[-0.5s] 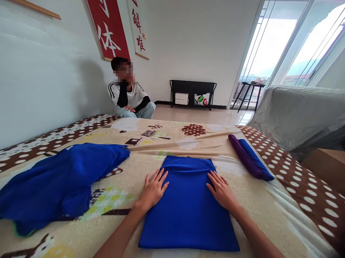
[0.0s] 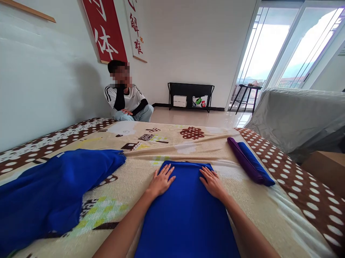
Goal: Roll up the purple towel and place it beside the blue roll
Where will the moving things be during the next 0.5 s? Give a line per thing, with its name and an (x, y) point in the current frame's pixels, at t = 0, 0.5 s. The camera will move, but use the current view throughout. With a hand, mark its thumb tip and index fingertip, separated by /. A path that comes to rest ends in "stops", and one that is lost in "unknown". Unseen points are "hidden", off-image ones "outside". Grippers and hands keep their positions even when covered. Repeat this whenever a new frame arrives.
left hand: (176, 180)/(175, 169) (167, 163)/(166, 159)
right hand: (200, 179)/(199, 170) (207, 165)/(209, 162)

